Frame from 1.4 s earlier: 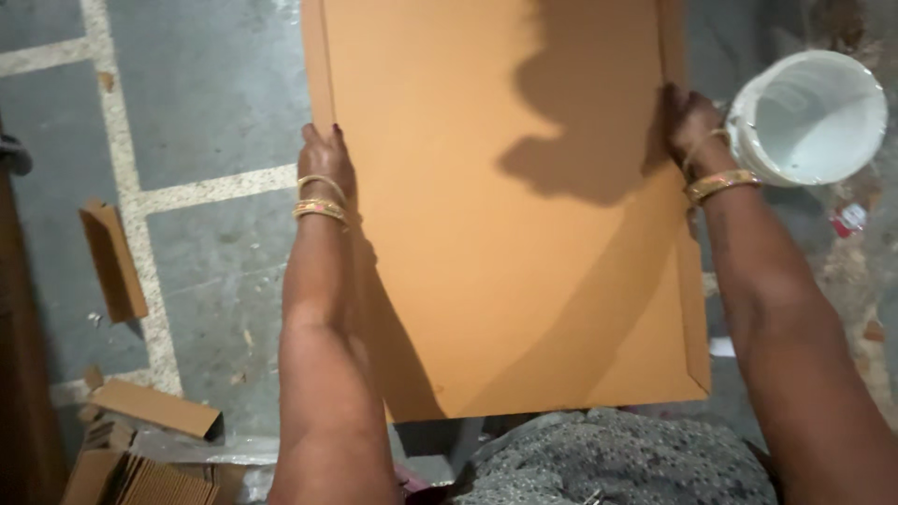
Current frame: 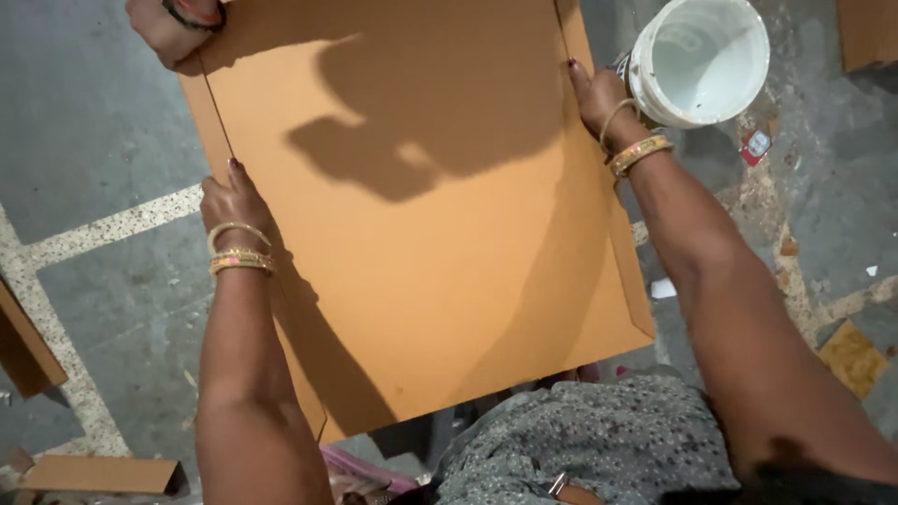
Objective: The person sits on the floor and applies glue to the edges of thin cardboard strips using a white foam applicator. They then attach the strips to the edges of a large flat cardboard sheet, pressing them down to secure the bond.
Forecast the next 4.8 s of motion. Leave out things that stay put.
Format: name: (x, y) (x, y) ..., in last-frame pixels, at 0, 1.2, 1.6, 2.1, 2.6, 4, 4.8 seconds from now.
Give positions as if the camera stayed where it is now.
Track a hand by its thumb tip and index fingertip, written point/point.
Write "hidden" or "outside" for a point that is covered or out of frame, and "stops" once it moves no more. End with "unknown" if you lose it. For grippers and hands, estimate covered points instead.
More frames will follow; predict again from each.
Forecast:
large flat cardboard sheet: (414, 175) (428, 160) (427, 140) (436, 145) (425, 166) (430, 143) (437, 132)
left hand: (233, 161)/(231, 188) (266, 235)/(262, 256) (228, 123)/(237, 148) (261, 214)/(253, 214) (275, 269)/(259, 271) (287, 259)/(274, 265) (230, 124)/(237, 145)
right hand: (572, 63)/(588, 88) (599, 147)/(604, 169) (564, 25)/(587, 56) (597, 111)/(601, 121) (607, 167)/(607, 175) (598, 168)/(597, 174) (581, 26)/(598, 56)

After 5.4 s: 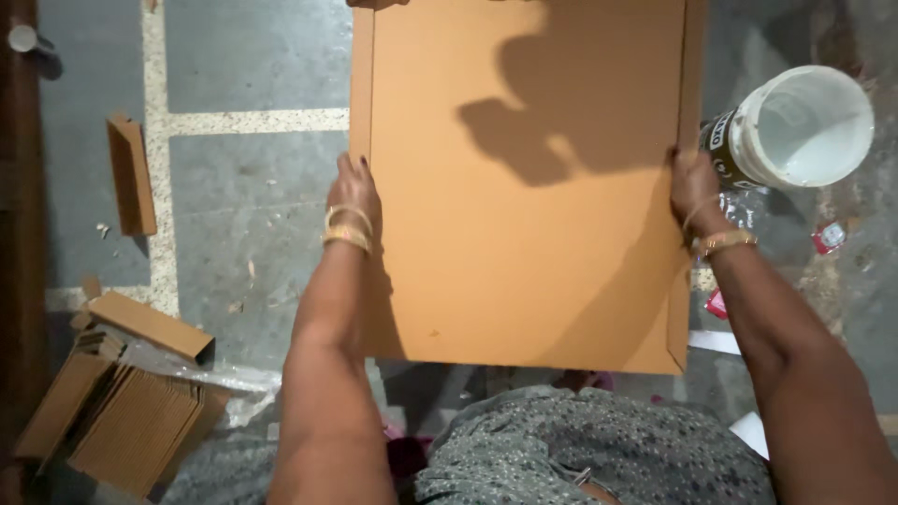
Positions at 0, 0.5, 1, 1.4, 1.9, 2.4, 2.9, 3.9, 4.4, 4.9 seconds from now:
large flat cardboard sheet: (522, 161) (518, 168) (522, 158) (539, 139) (535, 147) (530, 147) (530, 148) (527, 144) (513, 135) (521, 111)
left hand: (360, 155)/(350, 155) (367, 230)/(350, 229) (368, 111)/(353, 131) (390, 41)/(377, 78) (388, 48)/(371, 81) (382, 49)/(371, 82) (384, 52)/(372, 85) (377, 85)/(359, 101) (373, 124)/(354, 135) (375, 159)/(358, 174)
right hand: (674, 142)/(679, 151) (679, 234)/(680, 244) (687, 116)/(688, 147) (700, 50)/(706, 87) (702, 55)/(714, 89) (699, 51)/(709, 86) (696, 53)/(706, 89) (679, 83)/(690, 102) (666, 112)/(677, 137) (665, 152)/(665, 187)

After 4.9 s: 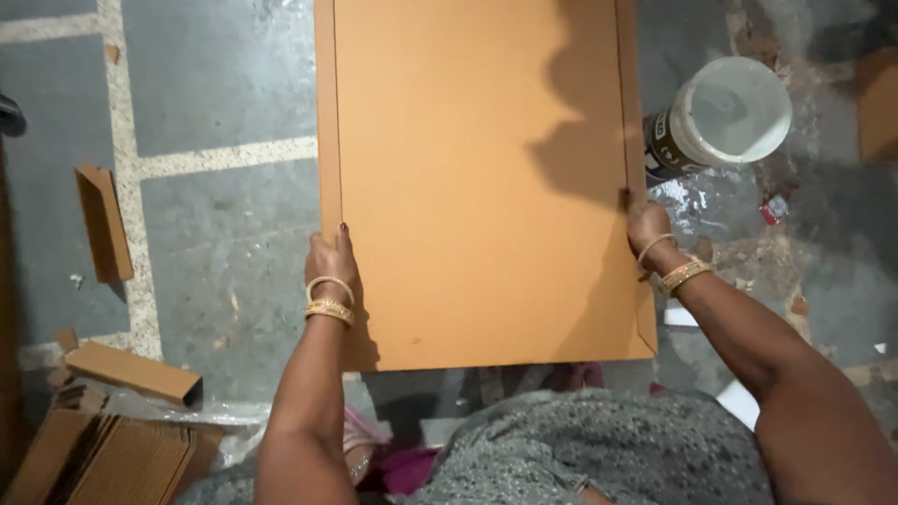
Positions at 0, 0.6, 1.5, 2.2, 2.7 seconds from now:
large flat cardboard sheet: (483, 161) (477, 157) (489, 156) (486, 154) (475, 178)
left hand: (343, 224)/(328, 239) (341, 239)/(330, 256) (353, 264)/(339, 275) (350, 258)/(335, 273) (344, 253)/(333, 272)
right hand: (625, 184)/(631, 216) (615, 211)/(615, 238) (624, 234)/(632, 253) (628, 227)/(635, 251) (627, 211)/(634, 229)

